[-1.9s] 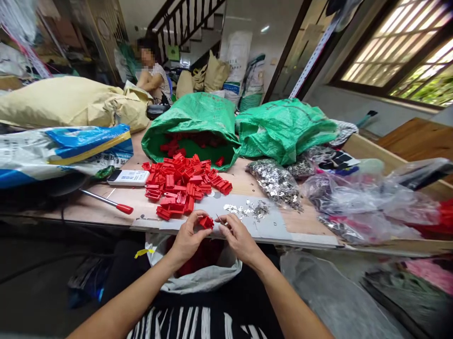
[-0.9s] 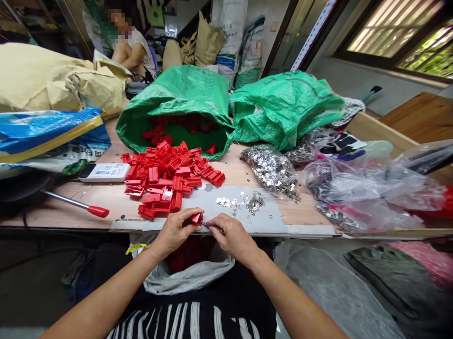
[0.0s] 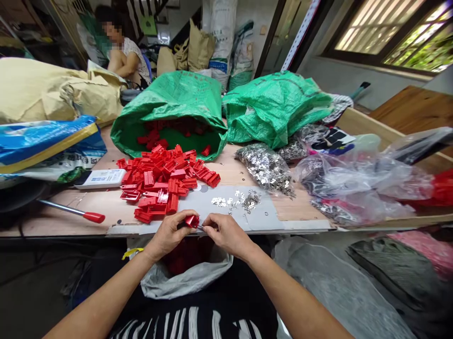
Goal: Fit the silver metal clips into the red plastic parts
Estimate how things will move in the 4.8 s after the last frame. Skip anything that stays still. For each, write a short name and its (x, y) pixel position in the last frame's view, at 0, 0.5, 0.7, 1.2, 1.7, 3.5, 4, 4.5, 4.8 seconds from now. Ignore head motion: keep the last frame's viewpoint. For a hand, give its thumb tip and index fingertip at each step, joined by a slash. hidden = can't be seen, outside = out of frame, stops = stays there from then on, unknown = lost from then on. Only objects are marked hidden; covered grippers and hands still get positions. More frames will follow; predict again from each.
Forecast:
red plastic part: (192, 221) (195, 222) (193, 220) (174, 238) (175, 240) hidden hidden hidden hidden
red plastic part: (142, 217) (142, 217) (142, 217) (142, 217) (142, 217) (142, 217) (142, 217) (144, 214) (157, 215)
small metal pick tool: (208, 227) (203, 224) (202, 223) (197, 241) (189, 241) (215, 223) hidden hidden hidden
left hand: (195, 228)/(198, 217) (196, 226)/(201, 212) (196, 227)/(200, 215) (171, 228)/(172, 229) (171, 229)/(176, 231) unknown
right hand: (207, 227)/(204, 230) (203, 227)/(200, 229) (203, 229)/(200, 229) (191, 244)/(185, 222) (185, 238)/(176, 234) (208, 225)/(205, 217) (149, 225)/(147, 213) (144, 219)/(149, 217) (157, 219)/(162, 222)

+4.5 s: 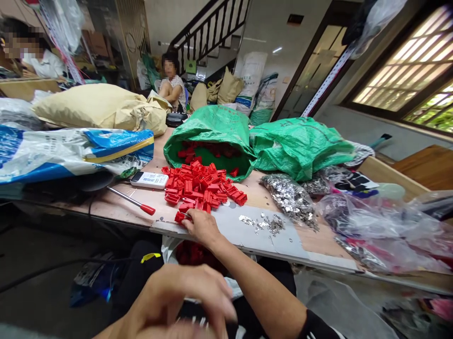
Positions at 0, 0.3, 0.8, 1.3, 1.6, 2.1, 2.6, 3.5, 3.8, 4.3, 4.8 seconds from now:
red plastic part: (182, 218) (194, 220) (203, 233) (209, 234) (215, 240) (217, 242) (219, 250) (222, 260) (223, 260) (225, 262) (231, 250)
small metal pick tool: hidden hidden (216, 238) (229, 237) (237, 236) (251, 235) (239, 244) (240, 252) (242, 253) (246, 249) (251, 247)
silver metal clip: hidden hidden hidden hidden hidden (240, 237) (230, 243) (230, 252) (231, 252) hidden hidden
right hand: (184, 221)/(187, 220) (197, 223)/(199, 227) (213, 242)/(209, 239) (263, 233)/(259, 228) (259, 229)/(256, 228) (242, 235)/(242, 237) (232, 242)/(230, 242) (235, 252)/(228, 253) (237, 254)/(229, 255) (235, 255)/(238, 254) (239, 249)/(245, 251)

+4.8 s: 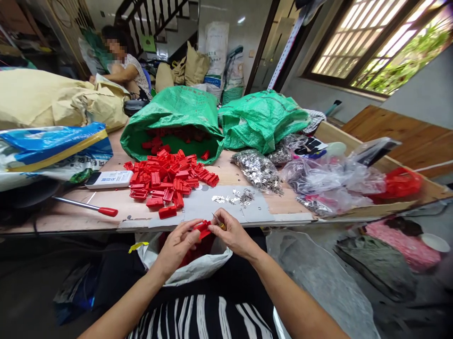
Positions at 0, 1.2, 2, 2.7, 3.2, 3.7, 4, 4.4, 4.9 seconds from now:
red plastic part: (202, 230) (198, 240) (190, 230) (191, 218) (193, 216) (196, 218) (195, 217) (197, 220) (198, 224)
small metal pick tool: (219, 222) (218, 233) (218, 220) (218, 208) (210, 219) (212, 219) (205, 224) (208, 227) (210, 219)
silver metal clip: hidden hidden hidden (208, 214) (199, 223) (203, 226) (200, 225) hidden hidden
left hand: (200, 232)/(204, 222) (197, 245)/(198, 232) (190, 235)/(189, 224) (191, 219)/(187, 205) (193, 219)/(192, 201) (195, 220)/(195, 203) (199, 220)/(198, 205) (199, 222)/(199, 208) (203, 228)/(199, 213)
right hand: (209, 227)/(215, 227) (210, 242)/(208, 231) (222, 201)/(221, 201) (207, 211)/(209, 213) (201, 225)/(200, 226) (203, 225)/(208, 224) (204, 228)/(199, 228) (204, 230)/(201, 232) (205, 228)/(210, 227)

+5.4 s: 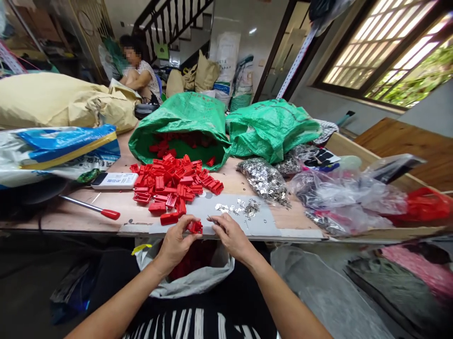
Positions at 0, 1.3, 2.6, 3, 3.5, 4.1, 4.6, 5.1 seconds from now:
red plastic part: (195, 227) (198, 226) (197, 237) (184, 253) hidden hidden hidden hidden
red plastic part: (169, 218) (169, 218) (169, 218) (169, 218) (169, 218) (171, 221) (186, 230) (191, 234)
small metal pick tool: (214, 221) (207, 233) hidden hidden hidden hidden (226, 217) (213, 232)
silver metal clip: hidden hidden hidden hidden hidden hidden (215, 221) (203, 234)
left hand: (200, 233)/(198, 221) (201, 232)/(204, 220) (191, 231)/(195, 231) (190, 260)/(188, 252) (173, 232)/(169, 217) (167, 218)/(171, 212) (183, 227)/(187, 223) (196, 241)/(193, 225)
right hand: (213, 226)/(208, 223) (209, 232)/(206, 232) (208, 234)/(197, 237) (227, 234)/(222, 230) (241, 214)/(238, 210) (239, 208)/(238, 209) (218, 218)/(219, 219) (205, 233)/(204, 235)

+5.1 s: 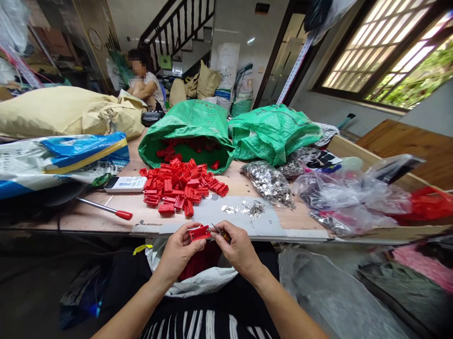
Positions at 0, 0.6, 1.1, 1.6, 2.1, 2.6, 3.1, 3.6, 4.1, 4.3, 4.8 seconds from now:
red plastic part: (200, 234) (201, 239) (202, 242) (205, 241) (208, 247) (204, 241) (201, 239) (202, 240) (203, 241) (204, 238) (202, 226)
small metal pick tool: (221, 232) (219, 237) (215, 236) (224, 232) (223, 240) (240, 207) (235, 204) (237, 206) (239, 208) (241, 206) (224, 227)
left hand: (205, 240)/(201, 225) (201, 242)/(206, 229) (203, 243)/(208, 232) (204, 245)/(210, 232) (209, 253)/(213, 241) (206, 245)/(206, 236) (204, 242)/(204, 234) (205, 244)/(203, 234) (206, 245)/(203, 230) (206, 239)/(200, 224) (202, 229)/(200, 212)
right hand: (214, 233)/(212, 234) (214, 237)/(207, 237) (213, 237)/(205, 237) (214, 236)/(217, 237) (214, 245)/(218, 243) (241, 211)/(239, 211) (235, 208)/(236, 208) (238, 210)/(234, 209) (237, 210)/(234, 210) (239, 208)/(236, 208) (218, 232)/(213, 229)

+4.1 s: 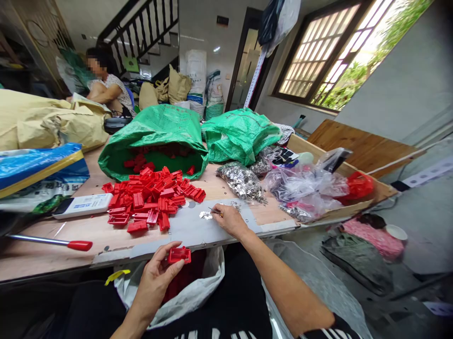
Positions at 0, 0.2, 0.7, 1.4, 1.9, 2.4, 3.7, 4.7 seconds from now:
red plastic part: (180, 255) (180, 252) (176, 240) (179, 245) (180, 244) (185, 245) (184, 235) (184, 235)
small metal pick tool: (216, 211) (217, 209) (200, 236) (201, 245) (198, 247) (201, 242) (193, 240) (193, 237)
left hand: (182, 259)/(179, 243) (181, 253)/(175, 237) (175, 244)/(173, 224) (179, 247)/(179, 227) (182, 247)/(180, 227) (187, 249)/(184, 234) (184, 240)/(189, 229) (186, 242)/(190, 229)
right hand: (214, 214)/(211, 214) (216, 212)/(213, 212) (194, 242)/(189, 240) (193, 254)/(187, 250) (192, 252)/(187, 252) (190, 248)/(194, 244) (195, 240)/(191, 242) (193, 241)/(189, 240)

